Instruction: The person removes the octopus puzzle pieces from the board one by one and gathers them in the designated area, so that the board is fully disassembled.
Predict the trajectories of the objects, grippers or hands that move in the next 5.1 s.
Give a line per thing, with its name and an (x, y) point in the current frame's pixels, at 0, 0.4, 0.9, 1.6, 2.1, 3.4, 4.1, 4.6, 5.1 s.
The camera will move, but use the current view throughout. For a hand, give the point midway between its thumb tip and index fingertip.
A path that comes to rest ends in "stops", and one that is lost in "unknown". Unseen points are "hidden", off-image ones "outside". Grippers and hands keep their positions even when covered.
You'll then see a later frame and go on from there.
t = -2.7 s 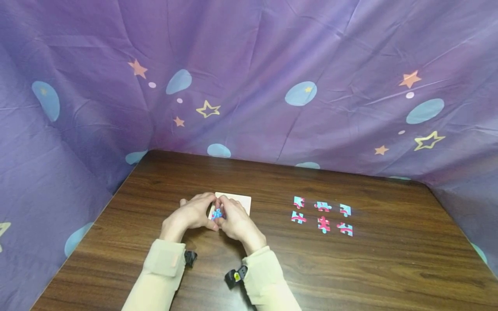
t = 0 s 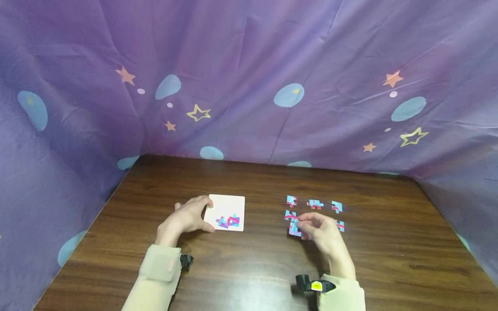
purple, pink and blue edge puzzle piece: (223, 222) (223, 222) (223, 222) (223, 222) (223, 222) (223, 222) (222, 222) (229, 221) (263, 225)
right hand: (304, 219) (300, 227) (300, 227) (303, 210) (277, 209) (233, 222) (235, 220) (242, 220) (274, 223)

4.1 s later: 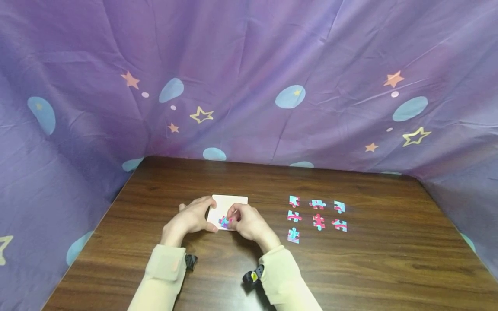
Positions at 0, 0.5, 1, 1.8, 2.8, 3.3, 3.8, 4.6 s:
purple, pink and blue edge puzzle piece: (225, 222) (232, 221) (266, 225) (312, 226) (325, 241) stops
right hand: (238, 220) (245, 220) (276, 223) (321, 224) (331, 235) (326, 236) (322, 228) (270, 214)

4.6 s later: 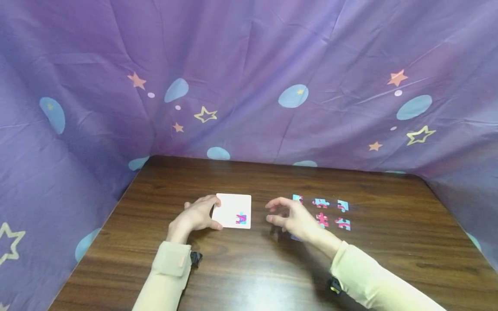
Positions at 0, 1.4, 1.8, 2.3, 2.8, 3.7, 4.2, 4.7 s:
magenta and blue corner puzzle piece: (241, 219) (240, 218) (242, 217) (243, 213) (255, 213) (324, 226) (353, 238) (352, 243)
right hand: (274, 212) (246, 216) (245, 218) (248, 213) (258, 209) (324, 220) (353, 229) (354, 237)

